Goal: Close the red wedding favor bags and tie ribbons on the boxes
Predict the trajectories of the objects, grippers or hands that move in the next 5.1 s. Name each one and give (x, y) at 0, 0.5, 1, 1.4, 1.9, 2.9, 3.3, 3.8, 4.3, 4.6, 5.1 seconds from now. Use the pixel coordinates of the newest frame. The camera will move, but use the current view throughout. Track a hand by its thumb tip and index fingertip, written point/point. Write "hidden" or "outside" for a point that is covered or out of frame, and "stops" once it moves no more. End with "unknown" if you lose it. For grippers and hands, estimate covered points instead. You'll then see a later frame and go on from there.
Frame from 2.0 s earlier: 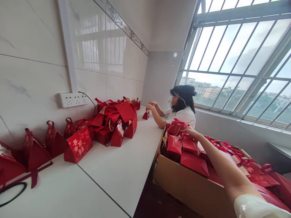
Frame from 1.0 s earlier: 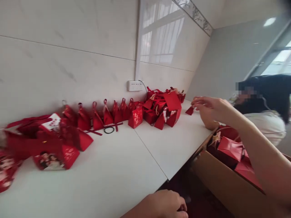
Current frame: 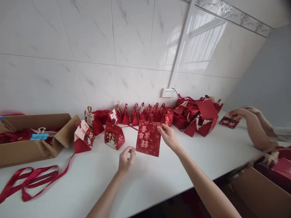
red favor bag with gold Chinese characters: (149, 139) (181, 171) (195, 198) (181, 167) (187, 174) (186, 177) (187, 180) (155, 168) (144, 146) (145, 141) (150, 140)
left hand: (134, 149)/(136, 152) (180, 136)/(177, 138) (176, 146)/(180, 142) (176, 140)/(170, 147) (180, 140)/(177, 150) (177, 140)/(174, 150) (180, 144)/(177, 151) (145, 143)/(142, 141) (138, 123)/(136, 123) (139, 123)/(138, 124) (143, 122)/(142, 123)
right hand: (157, 126)/(162, 133) (187, 145)/(187, 155) (178, 149)/(174, 157) (183, 146)/(178, 153) (186, 150)/(183, 146) (184, 151)/(183, 149) (181, 149)/(181, 149) (150, 139)/(151, 141) (144, 122)/(144, 123) (145, 121)/(146, 123) (147, 121)/(148, 122)

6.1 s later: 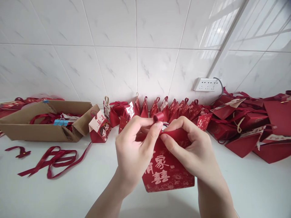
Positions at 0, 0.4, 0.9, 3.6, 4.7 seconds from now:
red favor bag with gold Chinese characters: (167, 161) (168, 163) (168, 164) (147, 131) (147, 131)
red favor bag with cartoon bride and groom: hidden hidden (94, 171) (134, 158) (165, 177)
left hand: (158, 124)/(158, 128) (160, 124)/(159, 127) (159, 132)/(161, 131) (119, 123)/(131, 127) (157, 124)/(158, 137)
right hand: (165, 134)/(170, 138) (163, 135)/(170, 138) (168, 127)/(174, 132) (139, 143)/(137, 145) (172, 138)/(163, 138)

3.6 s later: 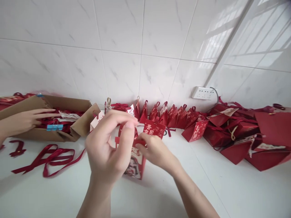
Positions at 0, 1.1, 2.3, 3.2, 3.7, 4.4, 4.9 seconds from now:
red favor bag with cartoon bride and groom: (134, 159) (167, 175) (169, 173) (172, 175) (175, 174) (178, 182) (171, 169)
left hand: (129, 122)/(140, 126) (161, 126)/(161, 138) (162, 127)/(160, 141) (165, 137)/(166, 135) (166, 136)/(169, 131) (166, 131)/(165, 138) (159, 124)/(166, 127)
right hand: (139, 145)/(137, 146) (174, 139)/(166, 138) (170, 141)/(173, 134) (176, 135)/(174, 139) (177, 136)/(178, 139) (173, 141)/(175, 146) (176, 136)/(172, 138)

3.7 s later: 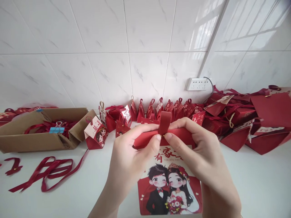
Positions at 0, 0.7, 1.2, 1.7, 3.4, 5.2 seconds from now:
red favor bag with cartoon bride and groom: (168, 174) (172, 183) (164, 169) (157, 162) (162, 165) outside
left hand: (157, 135)/(159, 129) (155, 130)/(155, 137) (145, 125)/(155, 126) (149, 128)/(146, 136) (149, 126)/(144, 135) outside
right hand: (167, 133)/(168, 137) (163, 140)/(166, 144) (166, 134)/(163, 136) (167, 115)/(154, 134) unknown

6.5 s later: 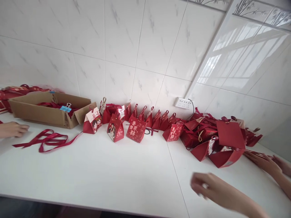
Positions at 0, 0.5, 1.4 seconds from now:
red favor bag with gold Chinese characters: (136, 130) (136, 134) (137, 145)
left hand: (190, 213)/(168, 209) (170, 197)/(174, 200) (137, 115)/(136, 121)

